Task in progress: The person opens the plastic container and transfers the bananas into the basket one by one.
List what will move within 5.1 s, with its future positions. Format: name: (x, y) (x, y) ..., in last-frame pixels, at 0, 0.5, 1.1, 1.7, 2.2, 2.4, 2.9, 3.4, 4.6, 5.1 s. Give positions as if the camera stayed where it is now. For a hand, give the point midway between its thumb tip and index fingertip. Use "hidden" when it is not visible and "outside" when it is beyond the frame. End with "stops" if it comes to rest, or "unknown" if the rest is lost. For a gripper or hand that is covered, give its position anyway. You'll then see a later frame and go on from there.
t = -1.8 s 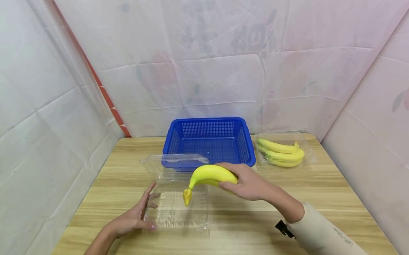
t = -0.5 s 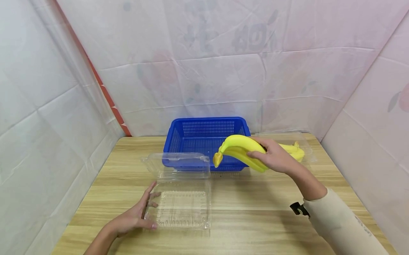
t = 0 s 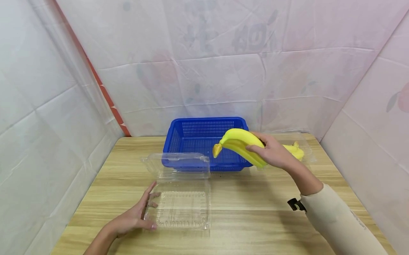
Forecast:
yellow banana bunch: (242, 143) (231, 132) (223, 135) (222, 138) stops
right hand: (249, 143) (240, 132) (230, 139) (228, 143) (227, 142) (228, 139) (230, 132) (230, 154) (210, 194) (211, 189)

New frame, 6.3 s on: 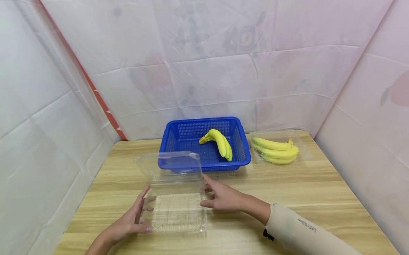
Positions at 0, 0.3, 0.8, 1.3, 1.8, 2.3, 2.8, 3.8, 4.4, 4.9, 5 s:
clear plastic clamshell container: (174, 197) (168, 197) (154, 196) (139, 196) (134, 192) (134, 187) (134, 186) (135, 186) (137, 183) (138, 180) (137, 179)
left hand: (152, 207) (147, 206) (132, 200) (119, 198) (111, 194) (110, 193) (109, 192) (109, 191) (109, 194) (113, 189) (113, 188)
right hand: (204, 189) (196, 187) (182, 184) (167, 185) (158, 182) (157, 181) (157, 183) (159, 187) (163, 190) (160, 185) (160, 185)

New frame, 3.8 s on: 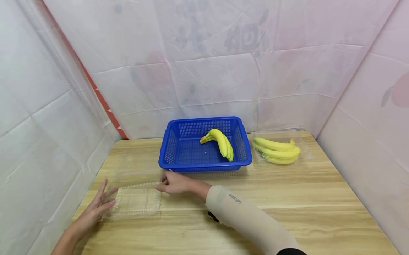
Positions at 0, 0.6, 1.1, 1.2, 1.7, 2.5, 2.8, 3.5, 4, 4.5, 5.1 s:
clear plastic clamshell container: (135, 185) (138, 182) (139, 179) (138, 178) (136, 174) (134, 168) stops
left hand: (110, 190) (110, 193) (114, 188) (113, 186) (115, 181) (119, 185) (122, 188) (162, 190) (194, 197) (209, 195) (223, 190)
right hand: (160, 186) (164, 189) (161, 185) (160, 184) (159, 181) (164, 186) (174, 198) (220, 193) (254, 184) (273, 178) (298, 151)

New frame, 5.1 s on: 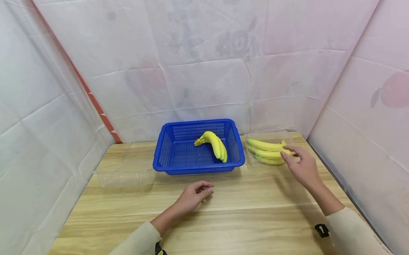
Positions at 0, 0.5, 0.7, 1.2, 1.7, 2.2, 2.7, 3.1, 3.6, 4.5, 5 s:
clear plastic container with bananas: (270, 150) (270, 150) (270, 150) (269, 150) (269, 152) (269, 155) (270, 157) (269, 159) (271, 163) (273, 176) (273, 184)
left hand: (217, 191) (224, 192) (226, 193) (233, 187) (247, 175) (257, 159) (259, 159) (260, 163) (261, 165) (265, 177) (264, 187)
right hand: (288, 151) (295, 136) (292, 136) (291, 137) (292, 139) (293, 142) (294, 146) (294, 146) (296, 151) (299, 162) (298, 170)

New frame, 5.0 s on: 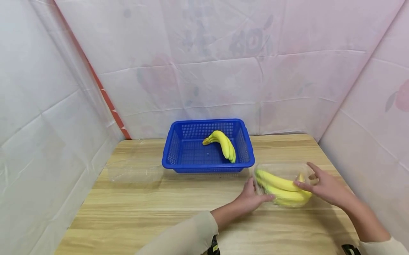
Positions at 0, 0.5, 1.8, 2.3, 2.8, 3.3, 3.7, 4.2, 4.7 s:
clear plastic container with bananas: (283, 186) (274, 190) (240, 191) stops
left hand: (274, 188) (261, 192) (222, 194) (220, 187) (227, 189) (231, 192) (241, 195) (251, 194) (254, 195)
right hand: (310, 172) (300, 176) (266, 179) (270, 185) (272, 193) stops

